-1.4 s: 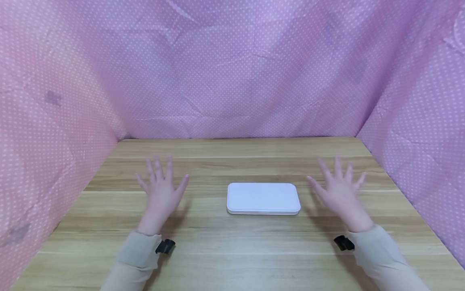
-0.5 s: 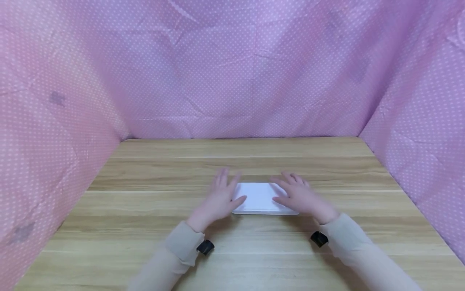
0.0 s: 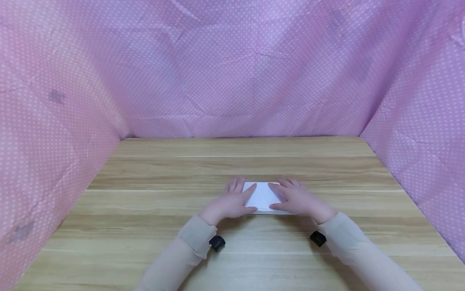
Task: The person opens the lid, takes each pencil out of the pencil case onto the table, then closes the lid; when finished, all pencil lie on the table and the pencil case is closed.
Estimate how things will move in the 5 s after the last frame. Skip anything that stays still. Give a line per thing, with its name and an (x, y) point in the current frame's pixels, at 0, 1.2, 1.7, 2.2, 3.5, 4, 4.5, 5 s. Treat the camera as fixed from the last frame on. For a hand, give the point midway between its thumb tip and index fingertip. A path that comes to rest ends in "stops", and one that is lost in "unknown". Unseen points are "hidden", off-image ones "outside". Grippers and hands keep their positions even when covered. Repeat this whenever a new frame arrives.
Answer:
white pencil case: (263, 197) (264, 197) (265, 198) (265, 198) (265, 198) (266, 194) (265, 189) (265, 187)
left hand: (256, 197) (258, 202) (259, 202) (259, 202) (250, 195) (249, 193) (245, 191) (243, 195)
right hand: (269, 196) (270, 204) (270, 202) (271, 203) (273, 189) (274, 173) (272, 166) (269, 163)

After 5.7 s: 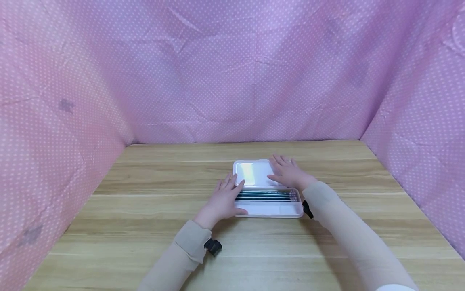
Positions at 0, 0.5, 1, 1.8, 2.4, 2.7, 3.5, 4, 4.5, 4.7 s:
teal pencil: hidden hidden hidden hidden hidden hidden (265, 196) (266, 194) (268, 181) (275, 178)
left hand: (245, 198) (241, 198) (236, 202) stops

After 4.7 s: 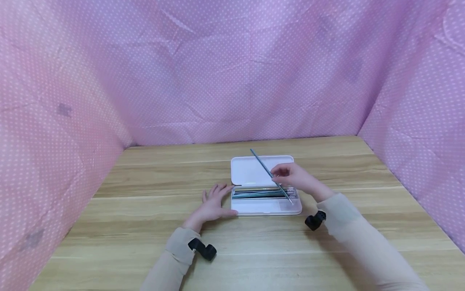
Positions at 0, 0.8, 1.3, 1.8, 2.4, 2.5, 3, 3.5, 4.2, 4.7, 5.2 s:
teal pencil: (272, 176) (299, 172) (308, 177) (309, 183) (306, 185) (305, 185) (306, 186) (306, 186) (304, 182) stops
right hand: (271, 179) (299, 176) (307, 179) (306, 185) (306, 186) (305, 186) (305, 186) (306, 186) (297, 170) (277, 172) (257, 185)

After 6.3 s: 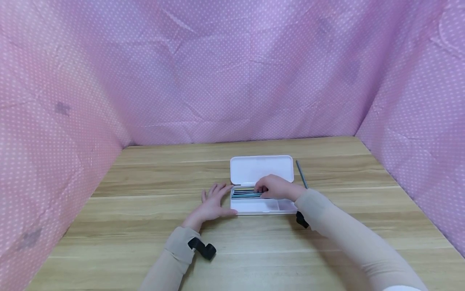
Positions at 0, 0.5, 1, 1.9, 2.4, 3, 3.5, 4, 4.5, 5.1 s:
teal pencil: hidden (262, 193) (262, 190) (267, 183) (281, 181) (298, 180) (311, 176) (316, 179) (313, 181) (311, 183)
right hand: (257, 197) (257, 196) (256, 192) (261, 181) (275, 178) (296, 176) (307, 173) (312, 175) (309, 178) (308, 181)

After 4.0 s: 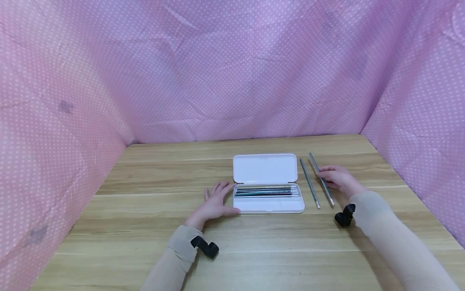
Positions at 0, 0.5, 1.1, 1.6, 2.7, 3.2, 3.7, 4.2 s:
teal pencil: (322, 179) (318, 181) (316, 184) (314, 184) (309, 173) stops
right hand: (316, 174) (313, 177) (313, 180) (312, 181) (305, 173) (282, 173) (269, 178) (261, 183)

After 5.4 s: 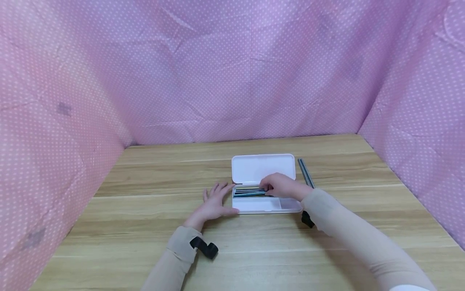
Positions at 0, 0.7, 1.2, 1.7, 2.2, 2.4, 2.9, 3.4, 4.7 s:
teal pencil: (263, 192) (264, 191) (265, 182) (277, 179) (291, 181) (297, 182) (313, 176) (321, 172) (317, 181)
right hand: (261, 194) (261, 193) (264, 186) (277, 182) (291, 183) (296, 182) (311, 174) (319, 170) (315, 179)

